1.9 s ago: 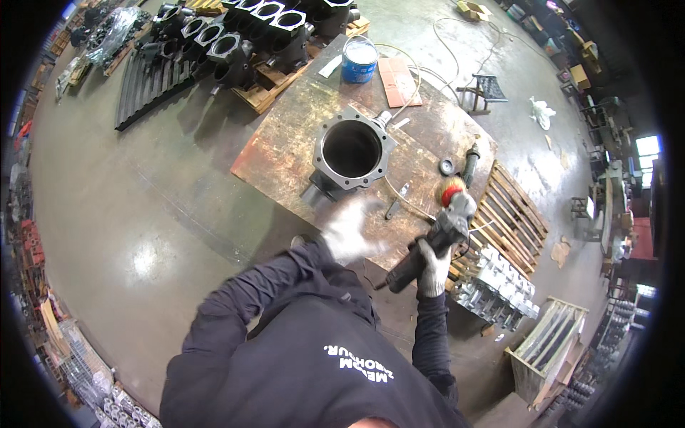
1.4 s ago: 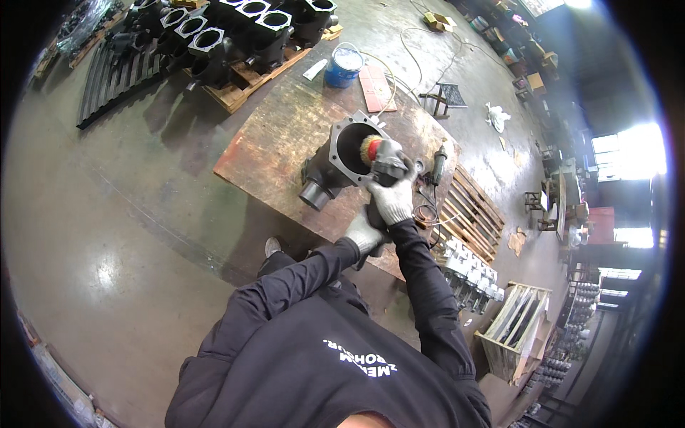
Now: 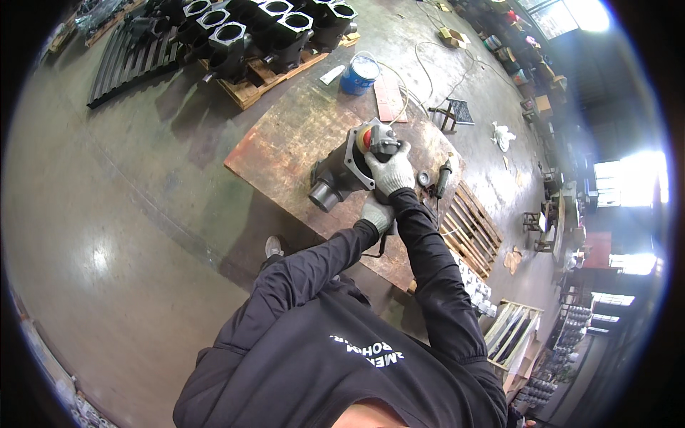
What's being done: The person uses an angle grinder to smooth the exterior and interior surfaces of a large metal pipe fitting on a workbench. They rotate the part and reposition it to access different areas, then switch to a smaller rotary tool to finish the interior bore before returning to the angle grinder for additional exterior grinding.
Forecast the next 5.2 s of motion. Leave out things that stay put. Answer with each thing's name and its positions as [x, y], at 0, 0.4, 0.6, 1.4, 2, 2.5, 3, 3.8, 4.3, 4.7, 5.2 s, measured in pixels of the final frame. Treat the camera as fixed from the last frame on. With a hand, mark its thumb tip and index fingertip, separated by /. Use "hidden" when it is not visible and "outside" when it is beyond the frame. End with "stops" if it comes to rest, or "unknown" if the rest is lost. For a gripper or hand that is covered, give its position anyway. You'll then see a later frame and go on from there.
angle grinder with red wire cup brush: [384, 160] [403, 147] [392, 143] [393, 143] [414, 169] [408, 179] [399, 196] [394, 199] [375, 188] [372, 183] [364, 156]
left hand: [397, 199]/[392, 187] [407, 172]/[410, 164] [392, 164]/[401, 157] [408, 174]/[407, 168] [427, 199]/[417, 191] [423, 214]/[409, 203] [404, 230]/[394, 223] [403, 235]/[398, 225] [389, 224]/[385, 217] [393, 224]/[383, 214] [389, 187]/[379, 181]
right hand: [367, 155]/[402, 142] [384, 137]/[420, 126] [378, 135]/[413, 124] [378, 135]/[415, 127] [402, 164]/[429, 150] [395, 180]/[424, 163] [384, 193]/[414, 183] [378, 196]/[415, 181] [361, 189]/[399, 172] [357, 183]/[392, 166] [350, 158]/[379, 134]

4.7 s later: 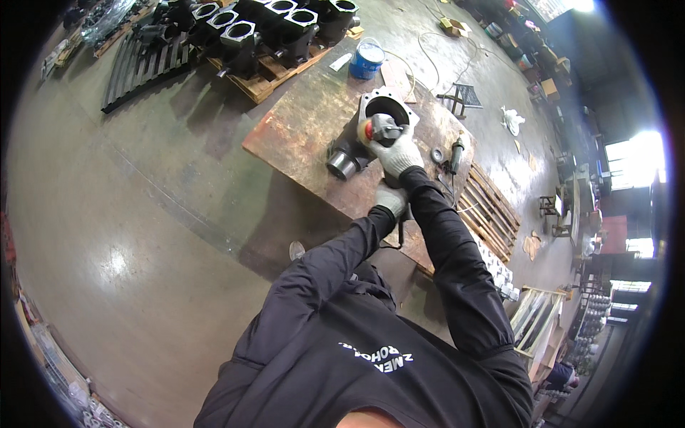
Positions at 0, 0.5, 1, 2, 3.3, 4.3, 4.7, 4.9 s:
angle grinder with red wire cup brush: [386, 146] [377, 121] [383, 110] [385, 106] [400, 105] [413, 115] [430, 139] [418, 124]
left hand: [411, 186]/[400, 179] [403, 149]/[393, 147] [409, 139]/[401, 134] [417, 127]/[405, 124] [416, 133]/[410, 128] [430, 143]/[423, 139] [444, 173]/[434, 170] [436, 157]/[431, 155]
right hand: [372, 142]/[404, 127] [364, 120]/[388, 98] [367, 115]/[392, 90] [375, 105]/[395, 87] [386, 100]/[412, 88] [400, 106]/[430, 96] [414, 133]/[441, 124] [407, 119]/[433, 115]

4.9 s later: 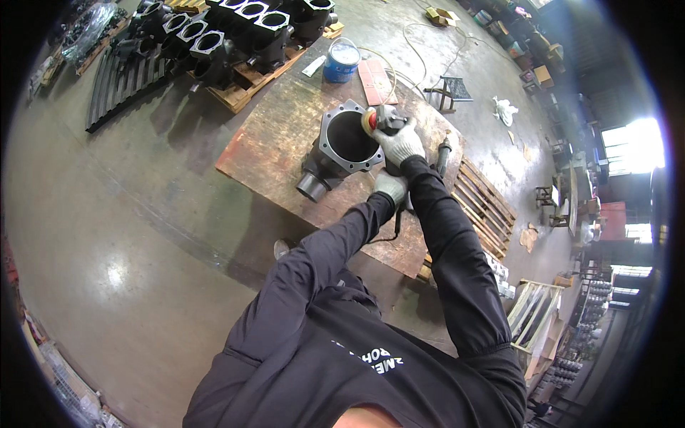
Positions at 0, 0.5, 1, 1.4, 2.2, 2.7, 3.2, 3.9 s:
angle grinder with red wire cup brush: [392, 137] [400, 172] [388, 184] [374, 182] [347, 159] [354, 120] [356, 150] [350, 143]
left hand: [412, 173]/[407, 169] [419, 207]/[412, 199] [404, 222]/[396, 211] [386, 227]/[377, 216] [373, 199]/[366, 191] [370, 152]/[374, 144] [375, 183]/[374, 179] [365, 170]/[369, 165]
right hand: [377, 134]/[409, 125] [386, 168]/[416, 154] [371, 180]/[408, 166] [355, 177]/[394, 168] [330, 162]/[366, 141] [336, 120]/[371, 105] [341, 149]/[375, 132] [334, 142]/[369, 123]

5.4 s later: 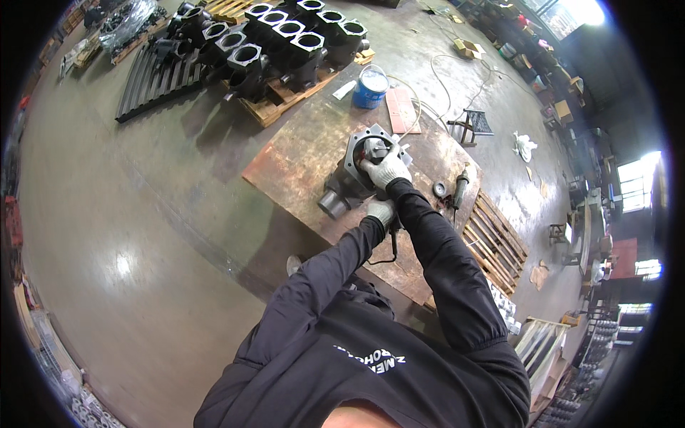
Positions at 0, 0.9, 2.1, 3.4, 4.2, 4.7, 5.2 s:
angle grinder with red wire cup brush: [379, 165] [383, 164] [391, 172] [387, 170] [388, 181] [390, 185] [394, 184]
left hand: [391, 191]/[396, 188] [398, 193]/[395, 188] [411, 203]/[404, 199] [396, 198]/[398, 198] [379, 205]/[393, 211] [381, 220]/[389, 223] [383, 223]/[393, 223]
right hand: [363, 162]/[395, 148] [366, 162]/[402, 146] [374, 166]/[410, 154] [371, 162]/[409, 157] [374, 165]/[411, 180] [374, 167]/[414, 185] [381, 168]/[420, 187]

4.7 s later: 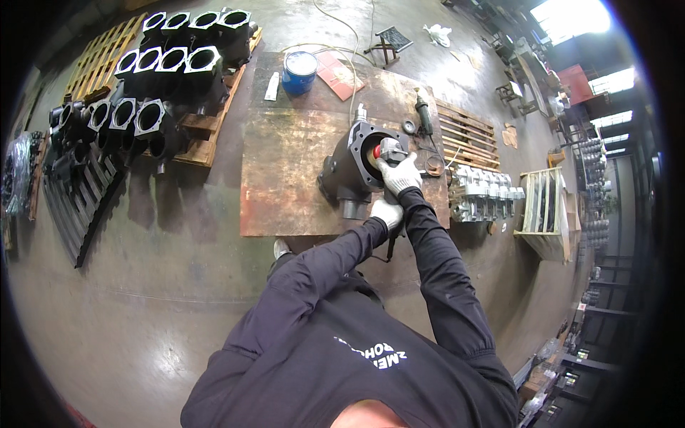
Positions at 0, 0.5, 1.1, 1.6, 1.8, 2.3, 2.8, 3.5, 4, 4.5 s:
angle grinder with red wire cup brush: [392, 165] [399, 165] [391, 166] [399, 175] [393, 177] [396, 173] [392, 174] [390, 175] [376, 161] [370, 168]
left hand: [400, 198]/[404, 194] [410, 203]/[413, 195] [400, 198]/[407, 196] [411, 216]/[405, 207] [404, 217]/[402, 207] [404, 205]/[406, 201] [407, 214]/[405, 205] [417, 199]/[413, 194] [400, 178]/[398, 173] [395, 176]/[383, 169]
right hand: [376, 161]/[413, 154] [386, 161]/[423, 156] [377, 161]/[415, 156] [380, 183]/[424, 164] [380, 189]/[420, 166] [383, 187]/[424, 164] [381, 189]/[418, 162] [388, 194]/[408, 150] [385, 184]/[390, 136] [385, 185]/[377, 141]

